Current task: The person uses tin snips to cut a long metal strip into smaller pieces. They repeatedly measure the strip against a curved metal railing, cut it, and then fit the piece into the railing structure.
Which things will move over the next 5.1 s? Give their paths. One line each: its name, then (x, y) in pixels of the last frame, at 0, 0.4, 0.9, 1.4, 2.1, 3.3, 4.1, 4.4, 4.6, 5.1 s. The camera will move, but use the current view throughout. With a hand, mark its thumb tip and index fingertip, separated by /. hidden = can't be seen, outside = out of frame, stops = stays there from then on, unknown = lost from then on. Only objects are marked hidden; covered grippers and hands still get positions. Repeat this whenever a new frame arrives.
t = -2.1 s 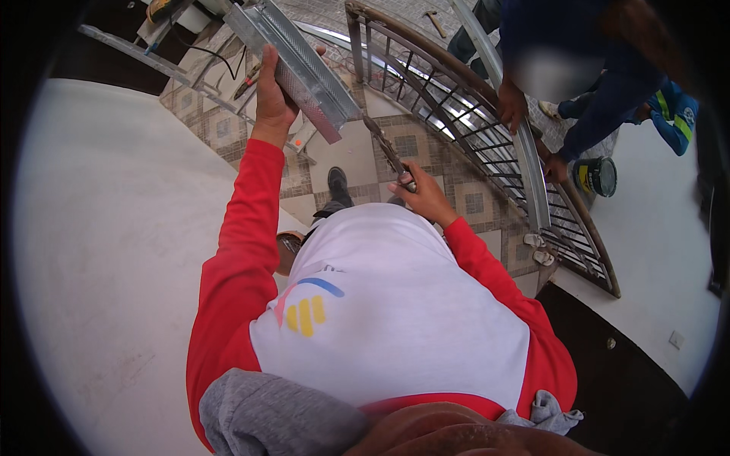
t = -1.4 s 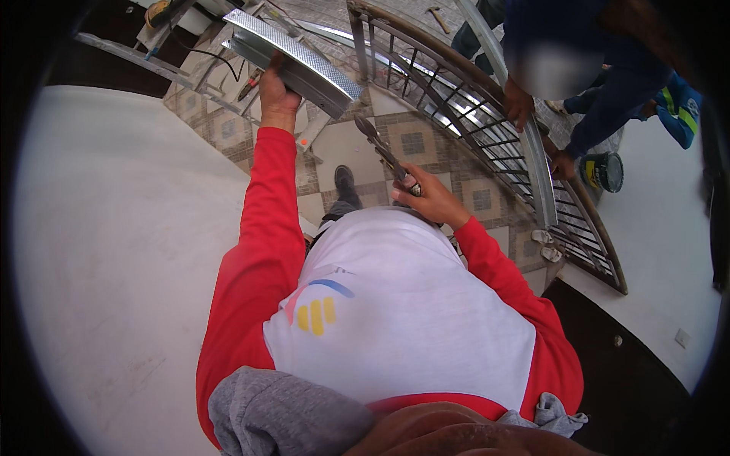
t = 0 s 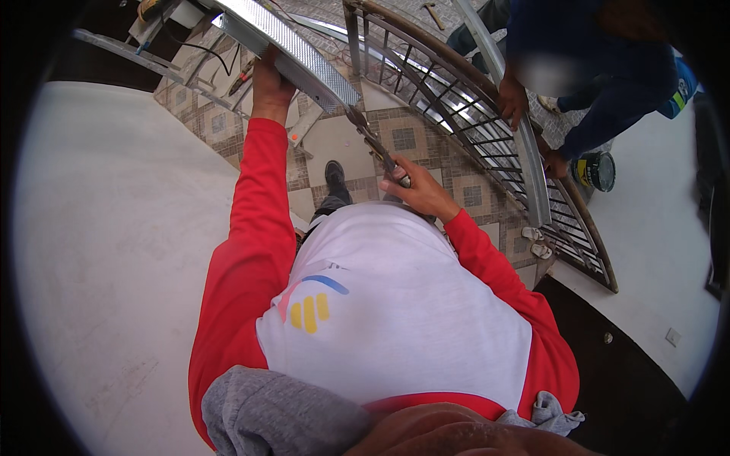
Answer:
short silver metal channel: (285, 50) (285, 52) (286, 55) (286, 56) (286, 62) (284, 65) (278, 67) (283, 66) (277, 73) (295, 67)
tin snips: (379, 148) (379, 151) (378, 156) (378, 157) (378, 159) (376, 158) (374, 157) (379, 157) (385, 161) (395, 150)
left hand: (276, 43)/(282, 34) (277, 47)/(283, 37) (278, 51)/(281, 41) (277, 52)/(281, 42) (280, 54)/(283, 45) (279, 58)/(284, 51) (263, 58)/(272, 50) (259, 56)/(277, 41) (238, 76)/(282, 36) (272, 38)/(293, 35)
right hand: (381, 186)/(388, 160) (382, 188)/(390, 166) (386, 192)/(389, 173) (384, 198)/(383, 172) (386, 198)/(386, 174) (377, 196)/(385, 172) (383, 195)/(377, 171) (385, 194)/(379, 175) (396, 196)/(384, 180) (397, 185)/(394, 163)

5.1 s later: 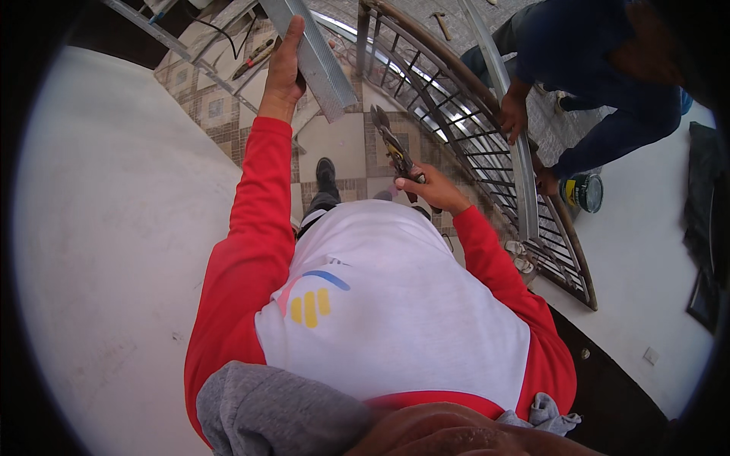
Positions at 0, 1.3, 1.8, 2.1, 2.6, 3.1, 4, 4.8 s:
short silver metal channel: (310, 57) (312, 60) (272, 75) (243, 68) (250, 48) (250, 54) (256, 64) (265, 61)
tin snips: (396, 152) (383, 141) (372, 145) (358, 156) (346, 150) (346, 151) (352, 143) (351, 143)
left hand: (294, 24)/(312, 25) (315, 42)/(307, 39) (245, 58)/(265, 49) (191, 80)/(242, 32) (233, 41)/(245, 31) (238, 43)/(245, 35) (243, 42)/(254, 44) (256, 43)/(266, 43)
right hand: (395, 185)/(393, 164) (381, 166)/(392, 151) (381, 177)/(389, 154) (370, 189)/(362, 177) (356, 183)/(349, 174) (355, 180)/(353, 176) (362, 172)/(369, 156) (360, 184)/(360, 162)

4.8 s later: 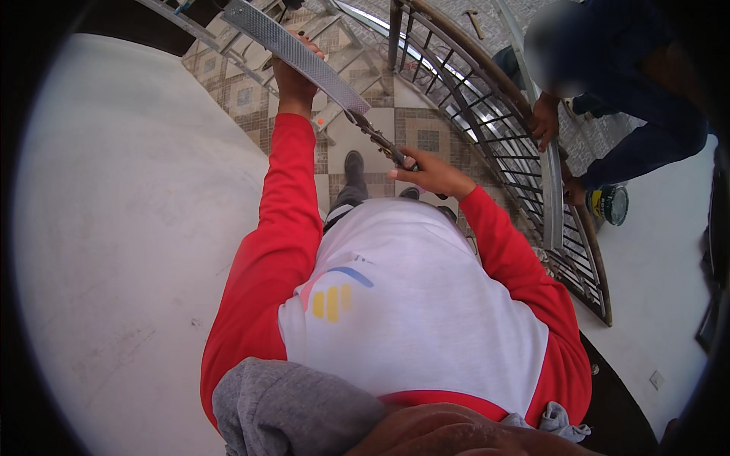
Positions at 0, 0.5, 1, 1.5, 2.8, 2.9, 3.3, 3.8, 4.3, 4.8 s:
short silver metal channel: (297, 55) (297, 58) (294, 59) (295, 57) (294, 61) (294, 60) (292, 62) (295, 54) (322, 54) (320, 54)
left hand: (287, 36)/(297, 36) (285, 39)/(294, 39) (281, 39)/(291, 39) (292, 43)/(301, 40) (289, 42)/(296, 42) (287, 41)/(293, 40) (286, 45)/(291, 46) (291, 40)/(295, 40) (310, 36)/(313, 31) (318, 43)/(316, 40)
right hand: (390, 183)/(390, 160) (389, 176)/(396, 159) (386, 183)/(388, 156) (381, 176)/(387, 153) stops

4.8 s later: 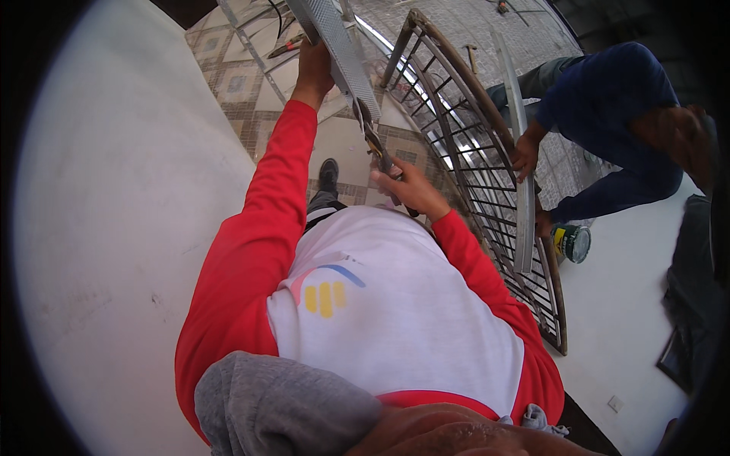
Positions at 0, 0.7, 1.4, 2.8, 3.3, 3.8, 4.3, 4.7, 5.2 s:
short silver metal channel: (340, 52) (347, 53) (346, 51) (353, 41) (345, 28) (368, 50) (376, 57) (371, 64) (370, 65)
tin snips: (376, 148) (380, 145) (378, 146) (394, 134) (397, 164) (388, 119) stops
left hand: (342, 41)/(340, 38) (341, 35)/(344, 35) (345, 40)/(347, 36) outside/(353, 8) outside (399, 38)/(370, 13) (405, 57)/(382, 29) (395, 62)/(376, 37) (393, 61)/(374, 34)
right hand: (372, 174)/(375, 167) (378, 177)/(385, 168) (376, 174)/(379, 166) (384, 150)/(390, 165) (400, 186)/(397, 182) (390, 150)/(405, 131) (387, 147)/(401, 139) (387, 149)/(401, 146) (392, 151)/(404, 146)

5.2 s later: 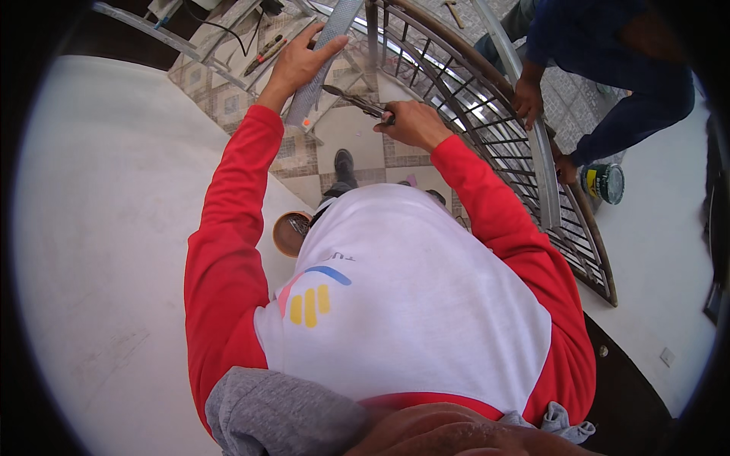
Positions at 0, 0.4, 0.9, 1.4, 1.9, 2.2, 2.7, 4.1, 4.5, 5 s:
short silver metal channel: (325, 55) (334, 57) (302, 58) (317, 62) (303, 75) (312, 80) (271, 90) (259, 126) (255, 112) (239, 109)
tin snips: (363, 105) (366, 112) (390, 109) (372, 99) (373, 124) (383, 120) (386, 141) outside outside outside
left hand: (343, 43)/(320, 23) (349, 53)/(325, 37) (308, 42)/(296, 43) (332, 44)/(298, 42) (275, 49)/(323, 54) (318, 67)/(308, 61) (234, 74)/(279, 61) (247, 116)/(259, 128) (245, 100)/(257, 108) (226, 103)/(249, 102)
right hand: (378, 131)/(389, 122) (383, 137)/(394, 132) (403, 132)/(412, 106) (394, 110)/(400, 89) (393, 150)/(387, 133) (405, 138)/(405, 120) (390, 159)/(391, 148) (267, 4)/outside outside outside

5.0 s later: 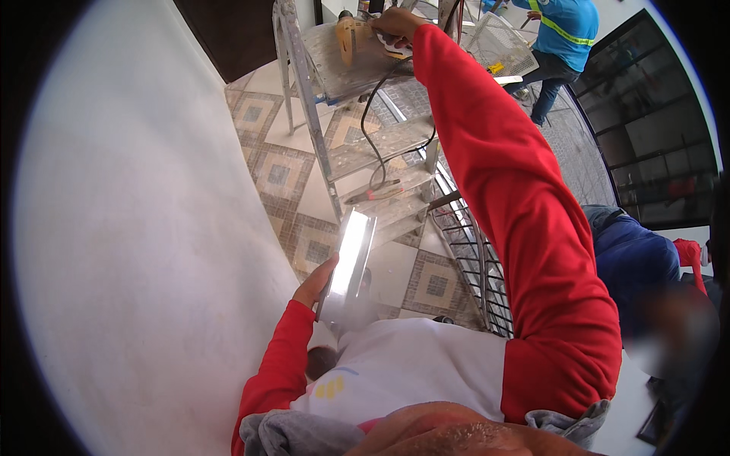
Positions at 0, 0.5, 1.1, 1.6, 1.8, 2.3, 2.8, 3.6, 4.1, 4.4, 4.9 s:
short silver metal channel: (348, 266) (416, 265) (496, 420) (499, 414) (496, 413) (500, 411) (499, 413) (499, 414) (498, 413) (495, 412) (490, 413)
long silver metal channel: (541, 289) (541, 289) (541, 289) (494, 302) (488, 301) (488, 294) (485, 295) (488, 307) stops
left hand: (337, 253)/(357, 260) (425, 234)/(435, 261) (528, 360)/(514, 351) (529, 375)/(517, 367) (518, 375)/(514, 369) (521, 374)/(517, 372) (520, 375)/(515, 375) (505, 403)/(502, 401) (508, 402)/(507, 402) (506, 401)/(505, 401) (501, 402)/(500, 401)
right hand: (367, 20)/(379, 33) (451, 271)/(443, 224) (472, 437)/(494, 436) (482, 429)/(498, 428) (481, 428)/(497, 425) (486, 426)/(503, 422) (485, 428)/(502, 424) (484, 430)/(501, 425) (480, 428)/(497, 425) (476, 425)/(495, 425) (470, 425)/(490, 425)

